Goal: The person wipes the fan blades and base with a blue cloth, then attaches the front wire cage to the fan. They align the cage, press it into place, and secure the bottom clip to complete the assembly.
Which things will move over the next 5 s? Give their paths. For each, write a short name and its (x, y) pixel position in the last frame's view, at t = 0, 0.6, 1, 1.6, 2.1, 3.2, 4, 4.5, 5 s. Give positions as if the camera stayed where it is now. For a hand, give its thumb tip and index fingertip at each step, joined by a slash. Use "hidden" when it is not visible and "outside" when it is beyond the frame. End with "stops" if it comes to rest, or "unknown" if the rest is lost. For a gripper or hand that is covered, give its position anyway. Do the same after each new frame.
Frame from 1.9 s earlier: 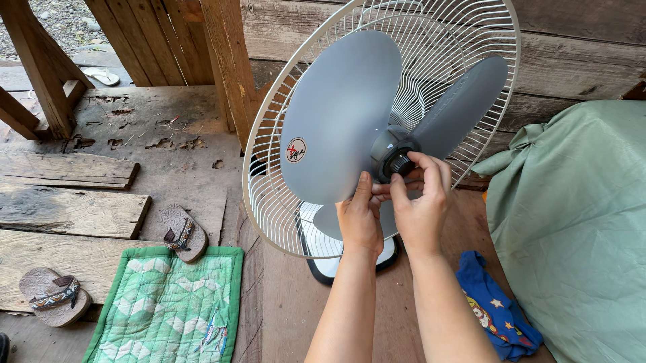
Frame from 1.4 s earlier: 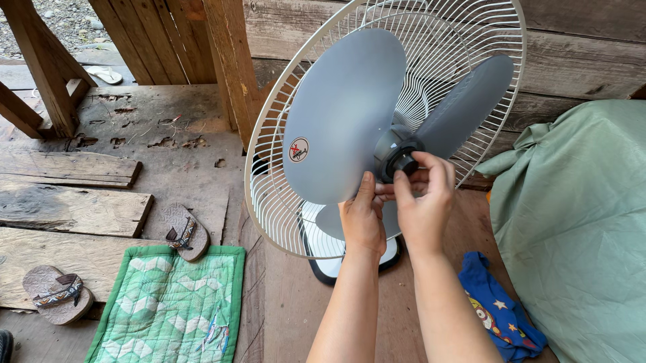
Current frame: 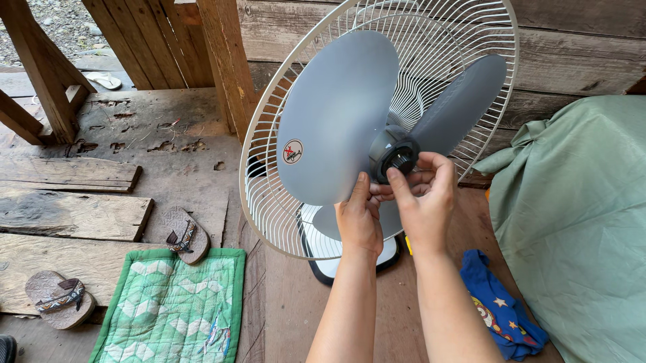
right hand: (392, 171)/(419, 156) (394, 171)/(418, 154) (393, 177)/(404, 161) (392, 172)/(413, 164) (397, 166)/(411, 158) (393, 172)/(415, 157) (389, 168)/(411, 159) (388, 171)/(410, 158) (386, 169)/(406, 161)

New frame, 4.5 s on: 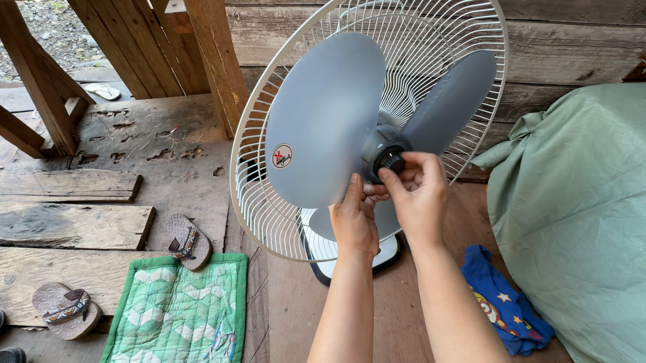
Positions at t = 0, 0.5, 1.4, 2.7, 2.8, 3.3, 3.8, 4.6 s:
gray three-blade fan propeller: (376, 148) (379, 147) (378, 150) (375, 151) (376, 150) (382, 152) (381, 162) (381, 162)
electric fan body with rear cage: (380, 122) (383, 121) (382, 125) (378, 127) (379, 126) (378, 128) (360, 141) (360, 141)
left hand: (355, 174)/(361, 167) (351, 170)/(360, 169) (355, 168)/(367, 173) (354, 167)/(364, 173) (354, 167)/(364, 171) (351, 195)/(358, 197) (389, 218)/(366, 215) (388, 202)/(395, 203)
right hand: (383, 169)/(404, 155) (380, 167)/(401, 158) (381, 169)/(399, 163) (380, 170)/(395, 165) (379, 170)/(395, 167) (417, 176)/(427, 165) (448, 189)/(464, 167) (428, 197)/(429, 181)

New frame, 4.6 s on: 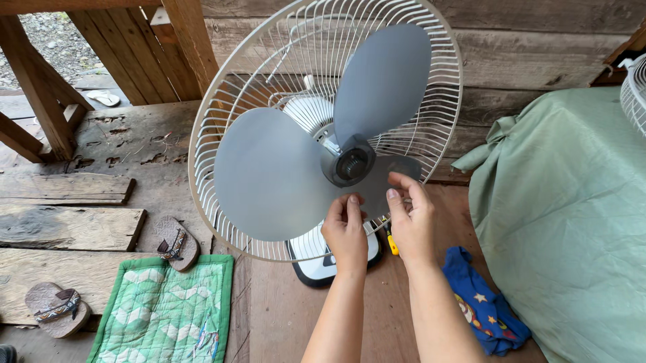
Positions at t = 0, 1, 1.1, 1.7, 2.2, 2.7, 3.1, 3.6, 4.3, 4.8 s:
electric fan body with rear cage: (325, 135) (325, 135) (325, 135) (325, 135) (325, 135) (325, 135) (325, 135) (337, 132) stops
blue printed cloth: (482, 306) (454, 303) (462, 303) (522, 290) (437, 253) (389, 242) (371, 234) (363, 247) (345, 246) (347, 241)
left hand: (353, 197)/(361, 199) (435, 278)/(437, 271) (436, 287)/(435, 276) (488, 254)/(479, 243) (412, 214)/(399, 206) (366, 207)/(365, 202) (361, 208)/(374, 213) (349, 202)/(341, 183) (333, 183)/(341, 204) (334, 182)/(335, 182)
right hand: (391, 193)/(392, 177) (449, 275)/(459, 261) (445, 274)/(457, 262) (509, 240)/(499, 232) (433, 215)/(432, 199) (380, 194)/(379, 190) (368, 178)/(371, 170) (358, 183)/(363, 176) (341, 186)/(345, 182) (349, 182)/(354, 180)

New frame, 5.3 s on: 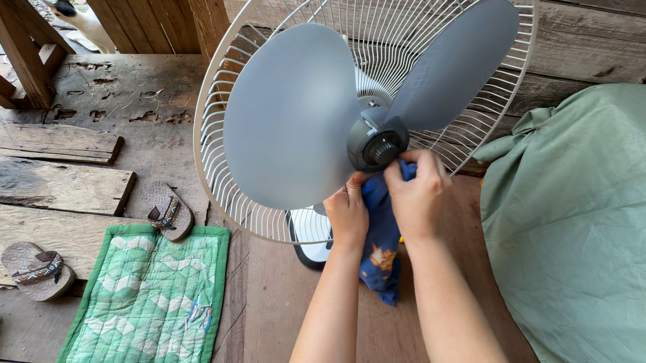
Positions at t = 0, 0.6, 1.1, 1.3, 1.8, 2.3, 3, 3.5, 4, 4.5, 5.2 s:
blue printed cloth: (381, 234) (388, 228) (385, 229) (387, 229) (389, 227) (380, 236) (403, 227) (476, 281) (458, 309) (435, 291) (411, 296)
left hand: (358, 168)/(365, 169) (369, 168)/(365, 165) (365, 167)/(361, 163) (368, 169)/(364, 168) (372, 168)/(367, 168) (366, 176)/(359, 168) (362, 200)/(351, 191) (484, 270)/(479, 265) (444, 269)/(422, 246) (343, 290)/(348, 279) (359, 268)/(357, 258)
right hand: (395, 159)/(405, 157) (410, 148)/(419, 142) (401, 152)/(412, 146) (408, 147)/(417, 141) (409, 136)/(413, 129) (379, 174)/(372, 174) (434, 177)/(427, 167) (532, 225)/(514, 219) (478, 236)/(472, 232) (419, 229)/(416, 213) (376, 253)/(379, 255)

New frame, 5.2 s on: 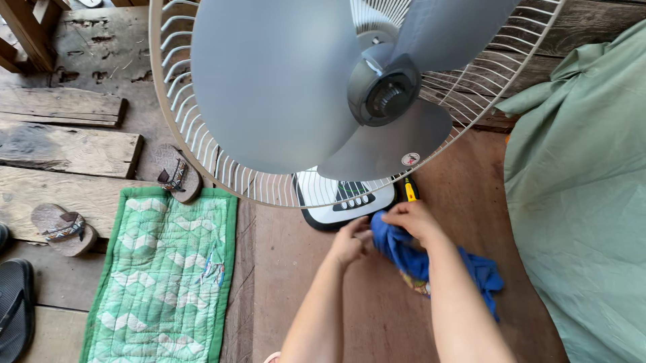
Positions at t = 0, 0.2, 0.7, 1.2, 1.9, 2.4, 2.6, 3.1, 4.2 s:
blue printed cloth: (422, 262) (426, 255) (417, 249) (418, 255) (422, 261) (423, 262) (427, 264) (422, 265) (419, 265)
left hand: (368, 233)/(367, 223) (370, 230)/(371, 227) (329, 221)/(326, 216) (332, 219)/(331, 213) (346, 204)/(345, 198) (356, 208)/(362, 201) (362, 206)/(362, 197) (365, 222)/(362, 213) (341, 220)/(342, 217)
right hand: (388, 217)/(390, 220) (381, 205)/(388, 197) (347, 214)/(335, 208) (358, 215)/(358, 201) (357, 219)/(358, 202) (362, 221)/(364, 206) (363, 223)/(366, 212) (365, 229)/(365, 221) (367, 221)/(368, 216)

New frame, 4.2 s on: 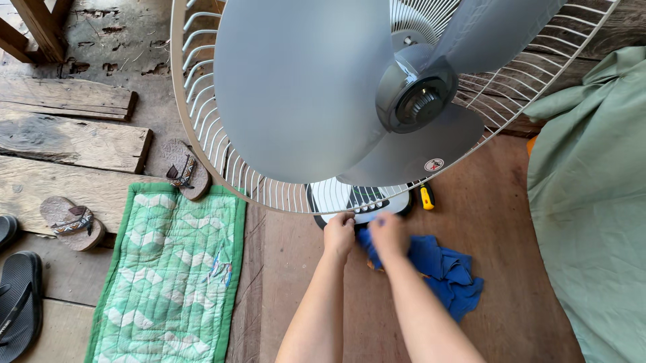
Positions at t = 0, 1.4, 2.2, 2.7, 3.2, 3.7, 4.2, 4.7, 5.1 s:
blue printed cloth: (432, 268) outside hidden hidden hidden hidden hidden hidden hidden
white front wire cage: hidden outside outside hidden outside outside outside (525, 125) (503, 111)
left hand: (352, 219)/(353, 216) outside outside unknown
right hand: (378, 220)/(379, 214) outside outside unknown

